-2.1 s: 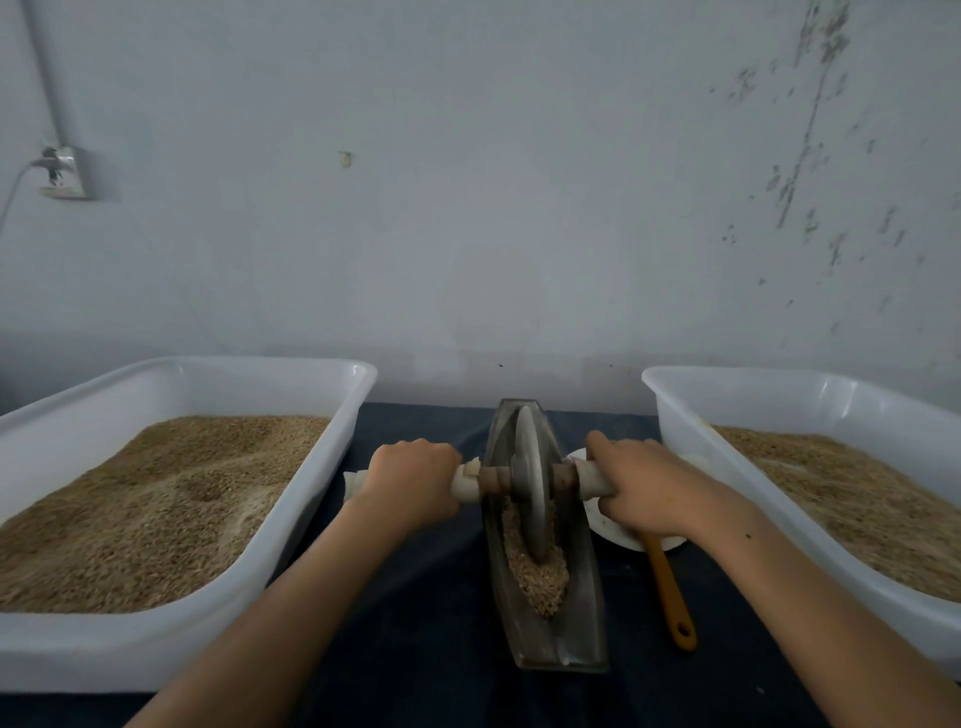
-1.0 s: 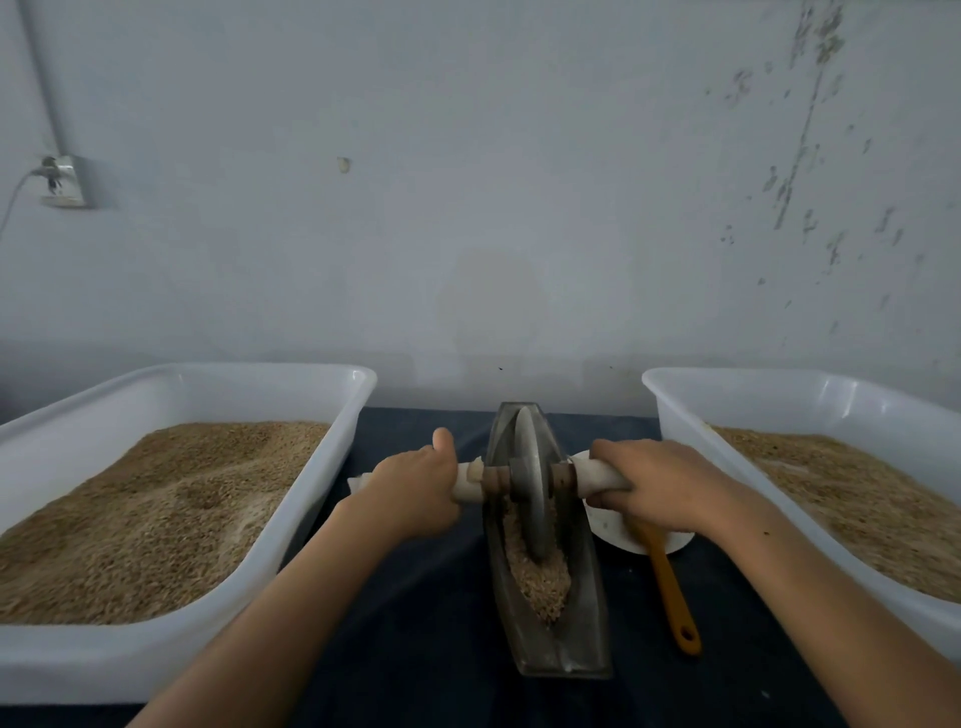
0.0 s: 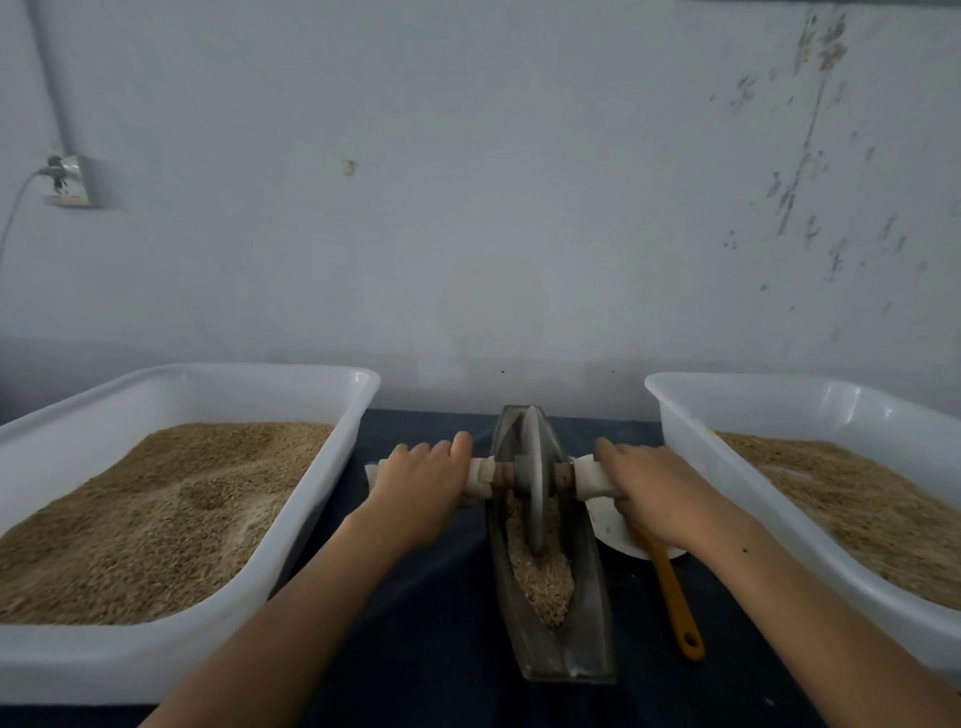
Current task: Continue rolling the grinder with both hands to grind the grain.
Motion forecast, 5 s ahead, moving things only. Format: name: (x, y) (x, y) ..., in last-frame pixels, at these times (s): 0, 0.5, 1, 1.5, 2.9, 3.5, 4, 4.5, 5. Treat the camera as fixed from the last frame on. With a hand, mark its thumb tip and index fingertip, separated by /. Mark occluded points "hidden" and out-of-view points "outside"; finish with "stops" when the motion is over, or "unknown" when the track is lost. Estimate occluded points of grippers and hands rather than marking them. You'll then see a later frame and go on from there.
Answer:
left hand: (483, 487)/(470, 448) (462, 508)/(470, 486) (469, 484)/(462, 464) (467, 500)/(464, 477) (462, 514)/(466, 493) (466, 482)/(461, 463) (462, 497)/(461, 471) (453, 520)/(454, 493) (469, 468)/(462, 453)
right hand: (612, 480)/(594, 460) (619, 513)/(610, 501) (604, 489)/(596, 479) (613, 497)/(600, 486) (609, 512)/(599, 497) (594, 494)/(593, 478) (581, 509)/(590, 478) (588, 508)/(594, 485) (579, 490)/(597, 469)

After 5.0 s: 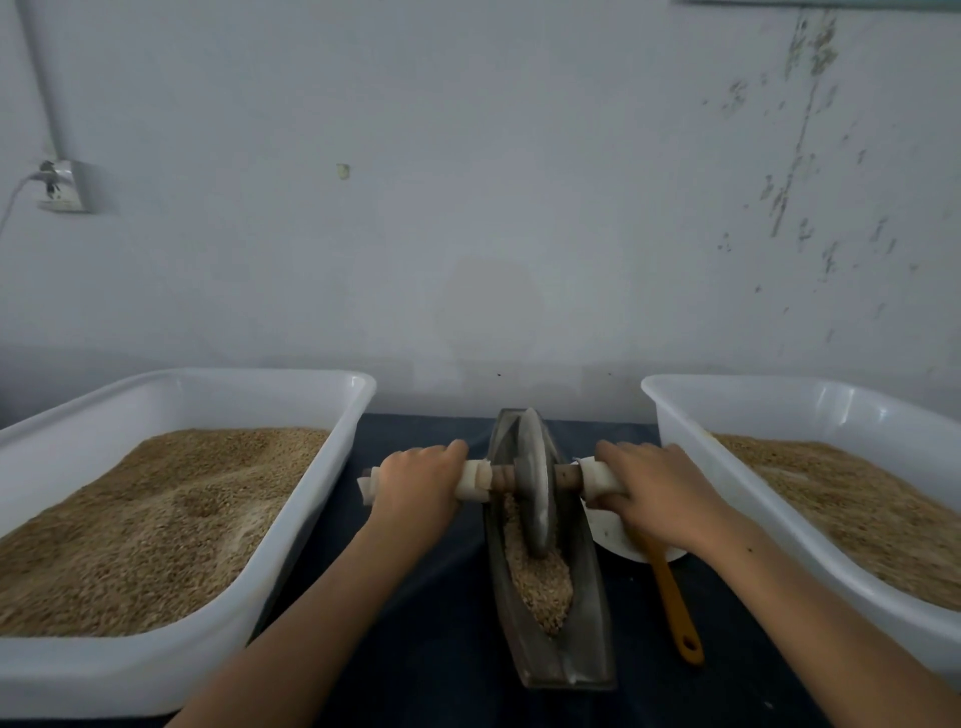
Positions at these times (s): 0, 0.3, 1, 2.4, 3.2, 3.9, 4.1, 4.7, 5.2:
left hand: (467, 472)/(459, 458) (457, 493)/(454, 473) (465, 486)/(458, 469) (456, 498)/(455, 480) (458, 516)/(454, 494) (460, 513)/(454, 490) (460, 511)/(454, 489) (460, 512)/(456, 487) (465, 482)/(456, 467)
right hand: (577, 493)/(594, 472) (594, 502)/(600, 491) (583, 482)/(581, 461) (613, 500)/(601, 489) (622, 496)/(595, 475) (618, 504)/(593, 483) (617, 493)/(595, 480) (609, 506)/(596, 487) (584, 485)/(585, 463)

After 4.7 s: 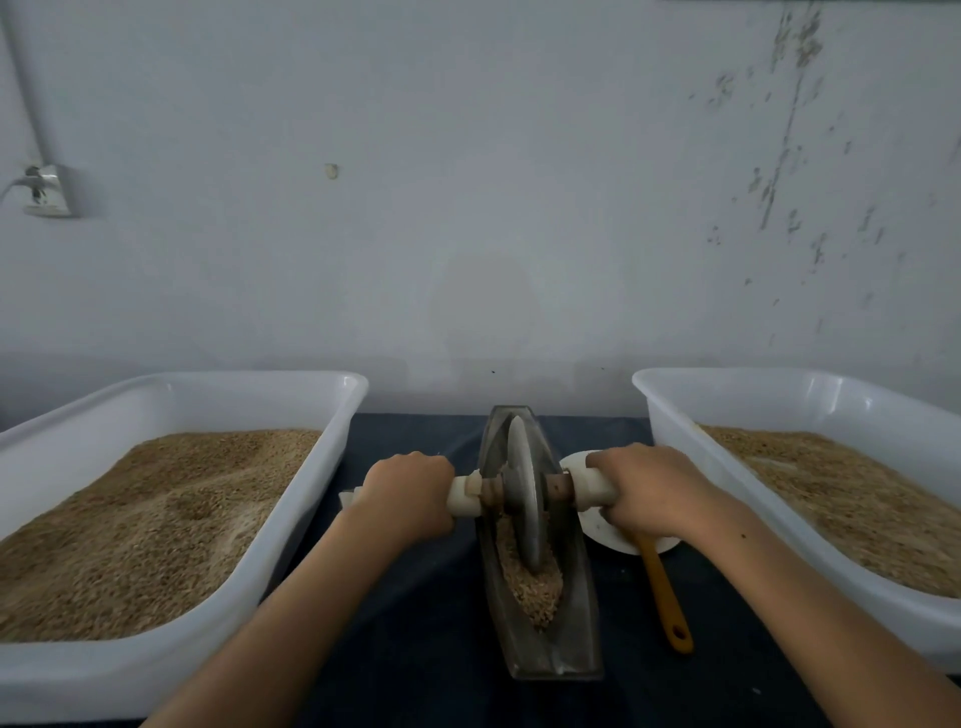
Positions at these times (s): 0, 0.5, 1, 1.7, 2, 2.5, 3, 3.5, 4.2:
left hand: (453, 510)/(448, 485) (457, 480)/(448, 466) (450, 505)/(445, 484) (449, 511)/(443, 486) (455, 490)/(452, 472) (445, 522)/(439, 498) (452, 477)/(447, 462) (447, 514)/(441, 487) (448, 508)/(443, 485)
right hand: (600, 500)/(587, 482) (575, 480)/(576, 459) (606, 510)/(590, 490) (603, 502)/(588, 482) (596, 494)/(585, 478) (601, 487)/(585, 474) (590, 477)/(587, 471) (605, 509)/(591, 486) (599, 495)/(585, 475)

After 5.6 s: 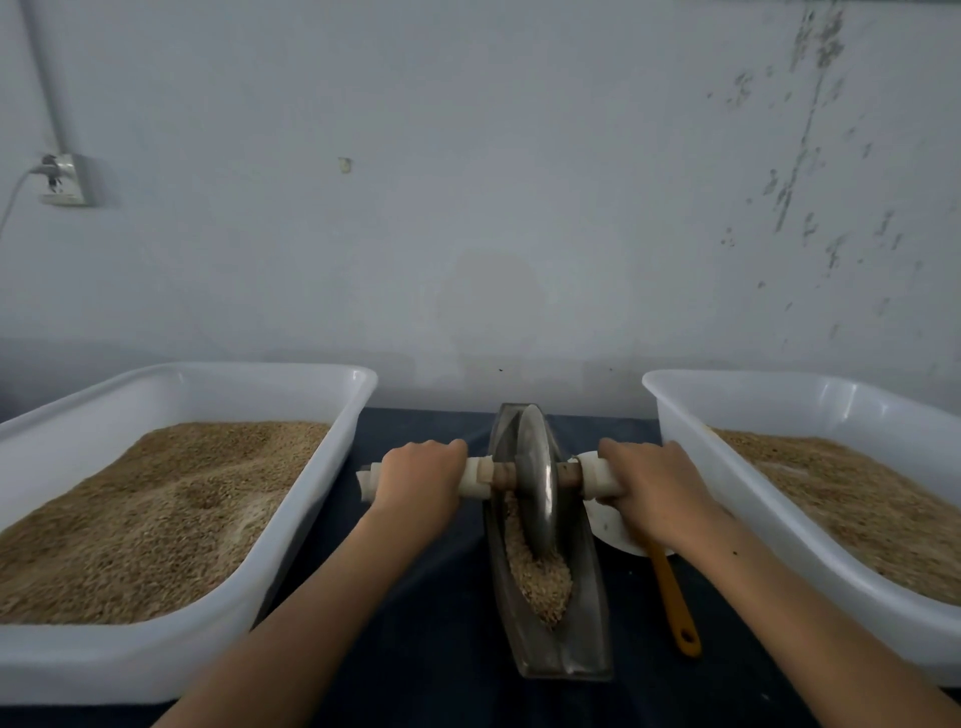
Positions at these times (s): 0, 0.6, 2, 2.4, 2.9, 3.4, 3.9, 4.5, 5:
left hand: (459, 475)/(456, 458) (452, 509)/(446, 486) (450, 513)/(444, 485) (454, 499)/(452, 477) (451, 511)/(447, 485) (454, 487)/(450, 472) (451, 518)/(447, 485) (451, 502)/(447, 480) (457, 476)/(454, 462)
right hand: (592, 484)/(592, 465) (606, 492)/(596, 479) (609, 499)/(598, 480) (611, 482)/(601, 472) (617, 501)/(599, 484) (604, 472)/(595, 468) (623, 516)/(612, 499) (606, 488)/(595, 475) (600, 484)/(596, 476)

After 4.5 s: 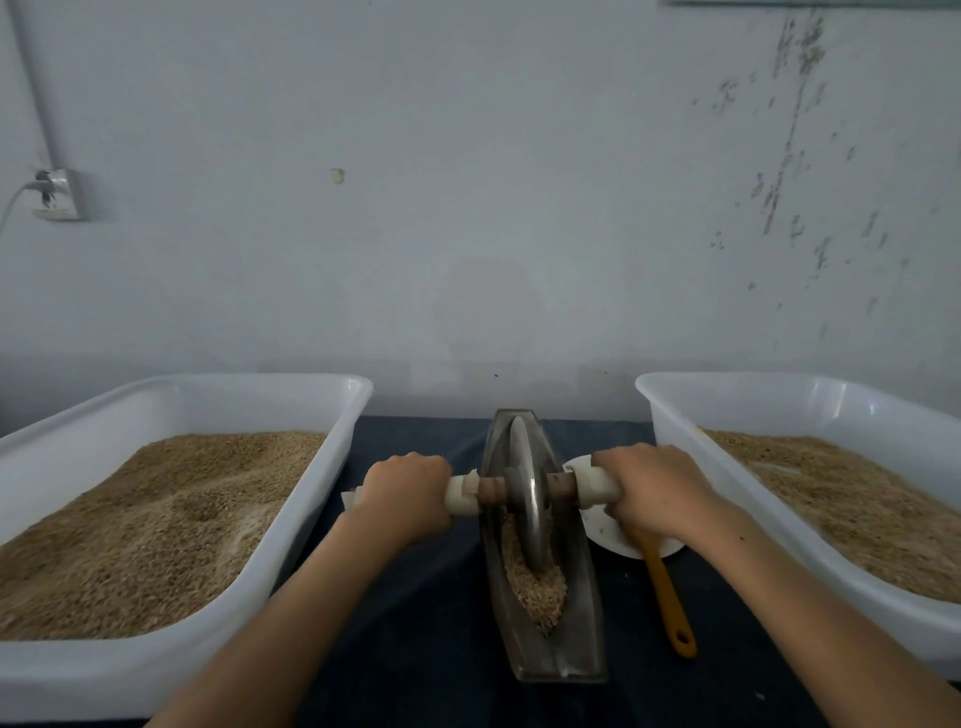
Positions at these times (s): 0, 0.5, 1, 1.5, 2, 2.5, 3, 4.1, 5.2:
left hand: (447, 508)/(443, 487) (453, 482)/(449, 469) (447, 517)/(442, 489) (453, 481)/(448, 466) (446, 515)/(441, 488) (444, 494)/(442, 476) (443, 491)/(443, 475) (446, 496)/(444, 481) (441, 536)/(436, 508)
right hand: (601, 491)/(589, 479) (595, 488)/(590, 479) (619, 521)/(607, 505) (592, 472)/(588, 470) (616, 515)/(605, 503) (604, 490)/(595, 481) (599, 483)/(594, 480) (595, 482)/(591, 469) (618, 498)/(595, 481)

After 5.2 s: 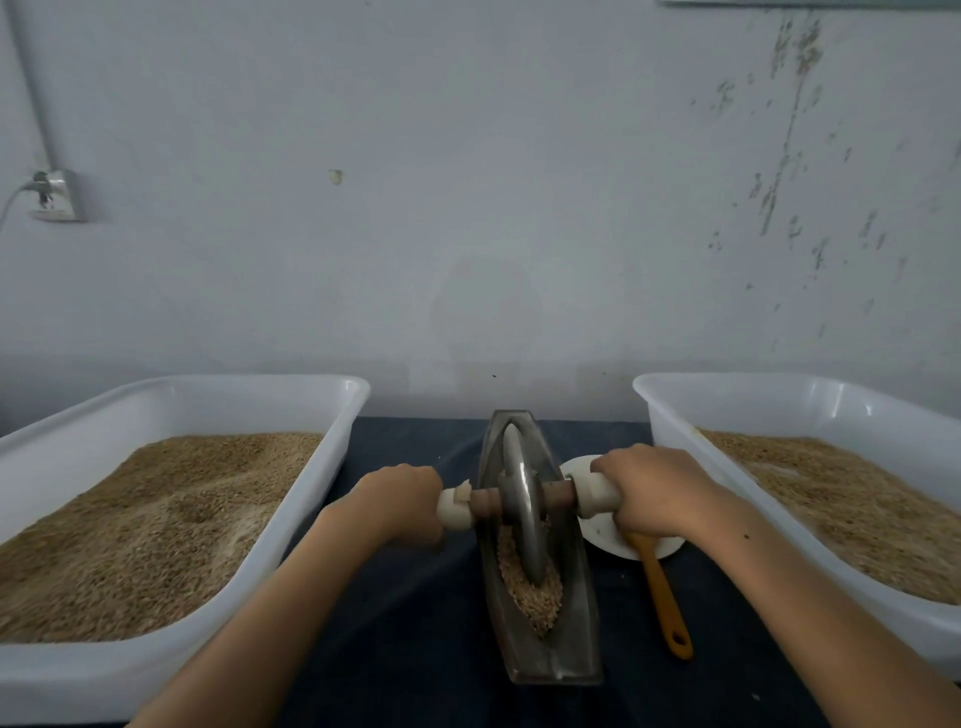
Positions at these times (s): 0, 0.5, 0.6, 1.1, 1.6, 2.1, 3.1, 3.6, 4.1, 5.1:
left hand: (438, 538)/(433, 509) (451, 481)/(444, 468) (451, 488)/(444, 477) (447, 510)/(441, 487) (454, 492)/(449, 475) (456, 480)/(450, 464) (452, 490)/(449, 478) (447, 508)/(445, 488) (447, 511)/(443, 489) (447, 529)/(442, 498)
right hand: (615, 500)/(592, 482) (599, 474)/(591, 470) (601, 478)/(591, 472) (610, 504)/(595, 488) (602, 498)/(592, 487) (588, 479)/(587, 470) (587, 476)/(585, 470) (599, 497)/(587, 484) (609, 508)/(588, 488) (615, 516)/(600, 502)

